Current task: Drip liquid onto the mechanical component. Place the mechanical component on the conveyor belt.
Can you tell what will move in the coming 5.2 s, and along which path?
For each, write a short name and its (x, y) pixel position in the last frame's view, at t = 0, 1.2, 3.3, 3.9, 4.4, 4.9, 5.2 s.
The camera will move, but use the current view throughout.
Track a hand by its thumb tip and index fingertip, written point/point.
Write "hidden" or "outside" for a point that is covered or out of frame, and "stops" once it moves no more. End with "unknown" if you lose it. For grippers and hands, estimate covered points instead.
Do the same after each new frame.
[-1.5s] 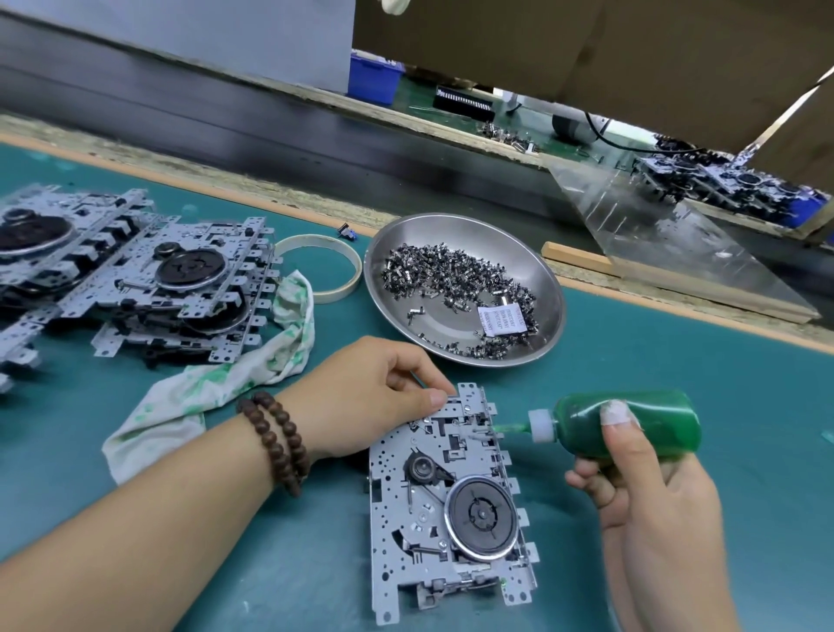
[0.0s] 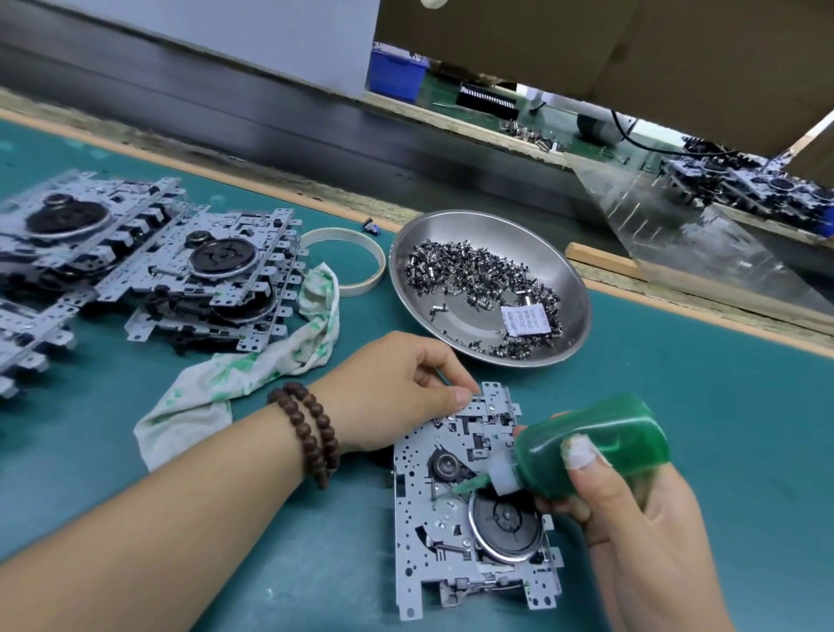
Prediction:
green squeeze bottle: (584, 447) (596, 458) (652, 419) stops
white green-stained cloth: (248, 371) (248, 371) hidden (569, 526) (530, 455) (538, 450) (547, 443)
metal cassette mechanism with flywheel: (472, 502) (473, 501) hidden (478, 510) (473, 490) (470, 482) (468, 483)
left hand: (478, 393)/(482, 399) (481, 394)/(483, 398) (797, 549)/(716, 476) (426, 407)/(444, 413) (414, 420)/(427, 417) (410, 421)/(429, 414) (409, 425)/(429, 418)

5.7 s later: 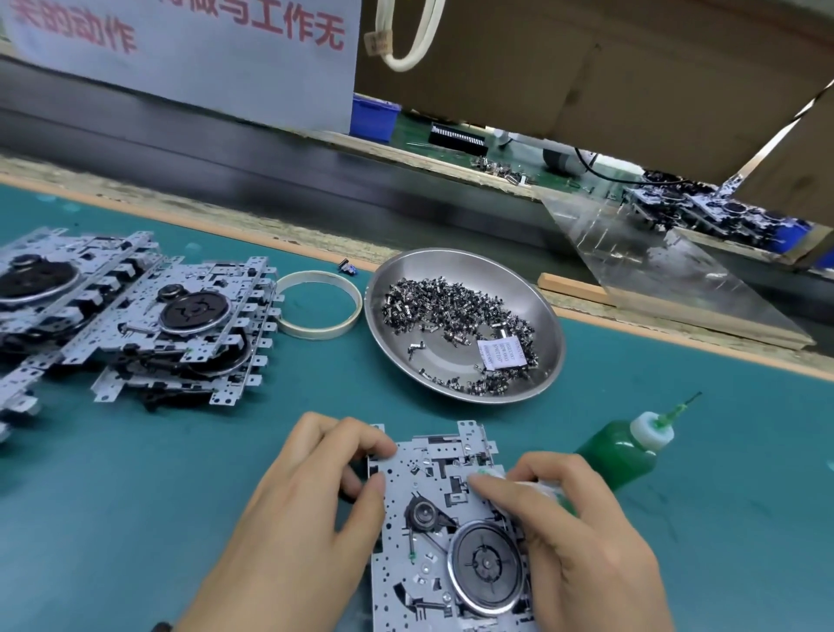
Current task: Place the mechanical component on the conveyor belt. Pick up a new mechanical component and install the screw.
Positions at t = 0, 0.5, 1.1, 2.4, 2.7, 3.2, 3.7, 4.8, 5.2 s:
white green-stained cloth: (537, 493) (569, 488) (535, 515) stops
metal cassette mechanism with flywheel: (447, 529) (444, 513) (427, 421) (644, 271) (635, 242) (634, 234) stops
metal cassette mechanism with flywheel: (179, 311) (179, 311) hidden hidden hidden hidden hidden (213, 303) (205, 247)
left hand: (387, 471)/(407, 467) (401, 485)/(387, 412) (386, 398)/(403, 232) (589, 254)/(604, 242) (608, 239)/(610, 225) (623, 214)/(629, 182) (329, 379)/(335, 250) (224, 355)/(273, 234) (252, 296)/(264, 157)
right hand: (534, 497)/(469, 478) (569, 498)/(526, 459) (488, 495)/(503, 411) (670, 272)/(671, 283) (661, 238)/(656, 252) (649, 203)/(627, 197) (508, 275)/(531, 301) (453, 342)/(448, 325) (465, 337)/(451, 325)

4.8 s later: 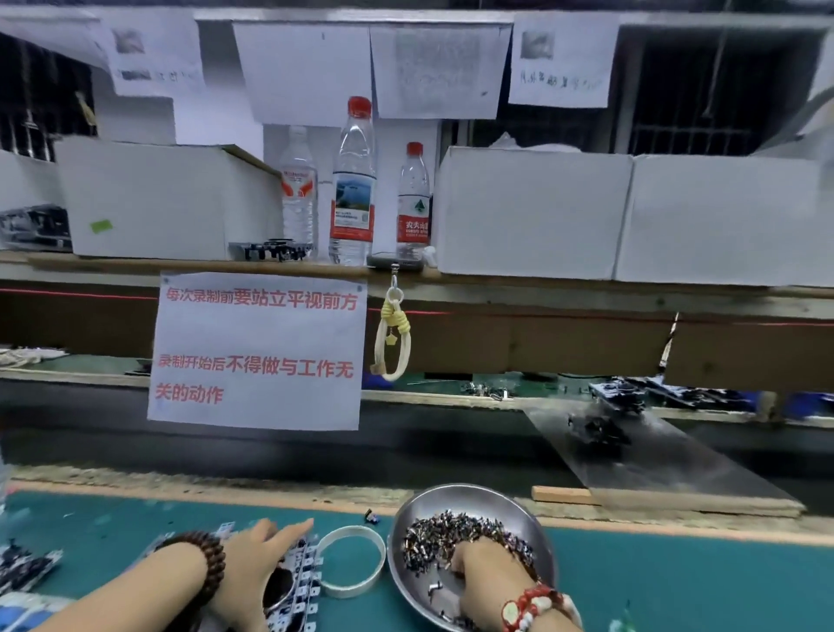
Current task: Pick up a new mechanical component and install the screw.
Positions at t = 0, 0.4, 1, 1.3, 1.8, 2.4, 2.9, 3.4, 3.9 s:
metal cassette mechanism with flywheel: (280, 580) (279, 539) (219, 489) (314, 519) outside outside outside outside outside
small metal screw: hidden hidden hidden (427, 564) outside outside outside stops
left hand: (284, 627)/(316, 508) (306, 568)/(313, 459) (255, 458)/(260, 464) (349, 523)/(334, 451) outside/(469, 606) outside/(453, 609) outside outside outside
right hand: (462, 576)/(457, 558) (472, 568)/(461, 557) (461, 569)/(450, 577) (427, 563)/(424, 571) outside outside outside outside outside

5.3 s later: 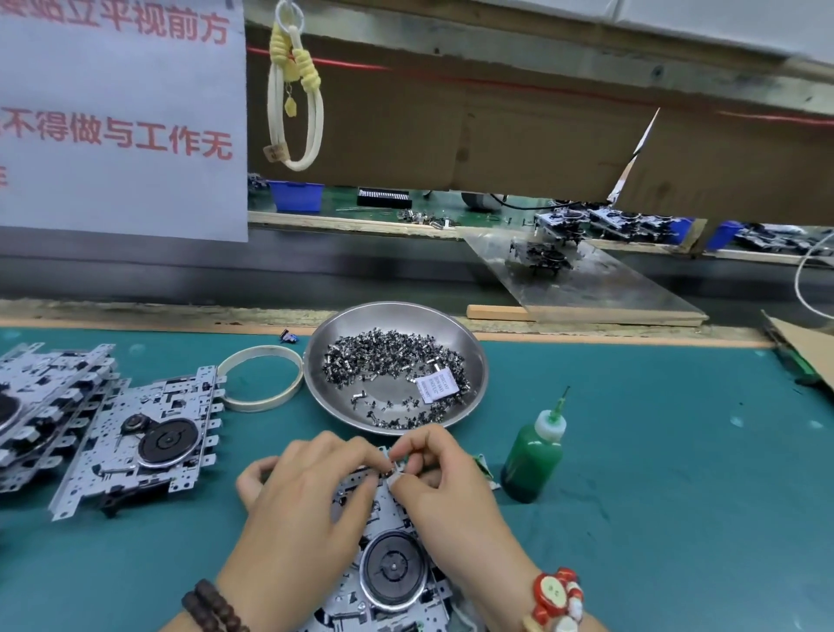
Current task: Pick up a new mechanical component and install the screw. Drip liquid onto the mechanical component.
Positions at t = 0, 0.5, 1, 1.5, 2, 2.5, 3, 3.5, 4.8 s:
green squeeze bottle: (533, 459) (533, 459) (536, 456) (541, 435) (499, 442) (499, 457) (488, 460) (490, 461) (502, 456)
metal cassette mechanism with flywheel: (380, 554) (373, 564) (367, 555) (407, 572) (406, 571) (411, 576) stops
left hand: (383, 461)/(398, 473) (375, 482)/(402, 482) (356, 460)/(363, 460) (377, 493)/(384, 502) stops
right hand: (393, 477)/(382, 458) (403, 494)/(400, 466) (508, 481)/(536, 425) (522, 460)/(528, 422) (488, 449)/(491, 406) (495, 461)/(496, 439) (482, 464)/(485, 438) (485, 462)/(487, 439) (495, 454)/(501, 437)

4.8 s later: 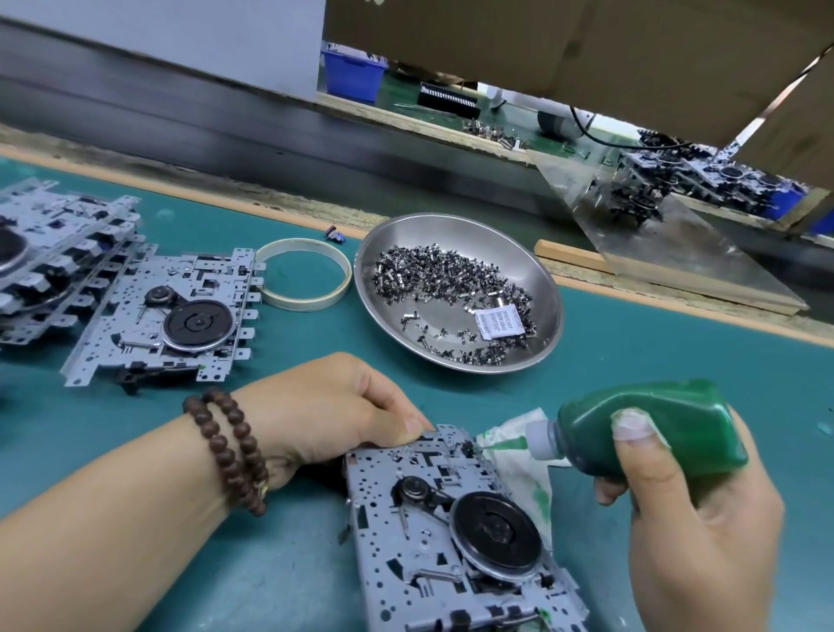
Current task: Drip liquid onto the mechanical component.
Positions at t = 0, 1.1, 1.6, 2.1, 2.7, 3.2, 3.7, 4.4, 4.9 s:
green squeeze bottle: (641, 430) (558, 454) (531, 457) (542, 450) (571, 453) (608, 395) (644, 437) hidden hidden
metal cassette mechanism with flywheel: (459, 529) (430, 514) (432, 511) (430, 512) (424, 479) (435, 387) (562, 351) (743, 232) (643, 234)
left hand: (423, 433)/(438, 439) (434, 398)/(446, 402) (434, 394)/(445, 399) (434, 394)/(446, 398) (428, 395)/(445, 397) (412, 348)/(451, 345) (537, 241)/(598, 249) (708, 200)/(680, 194) (615, 228)/(602, 213)
right hand: (630, 425)/(630, 404) (589, 474)/(526, 430) (553, 473)/(505, 418) (565, 480)/(511, 424) (561, 443)/(535, 417) (546, 449)/(565, 381) (699, 430)/(729, 380) (772, 248)/(757, 254) (664, 223)/(664, 247)

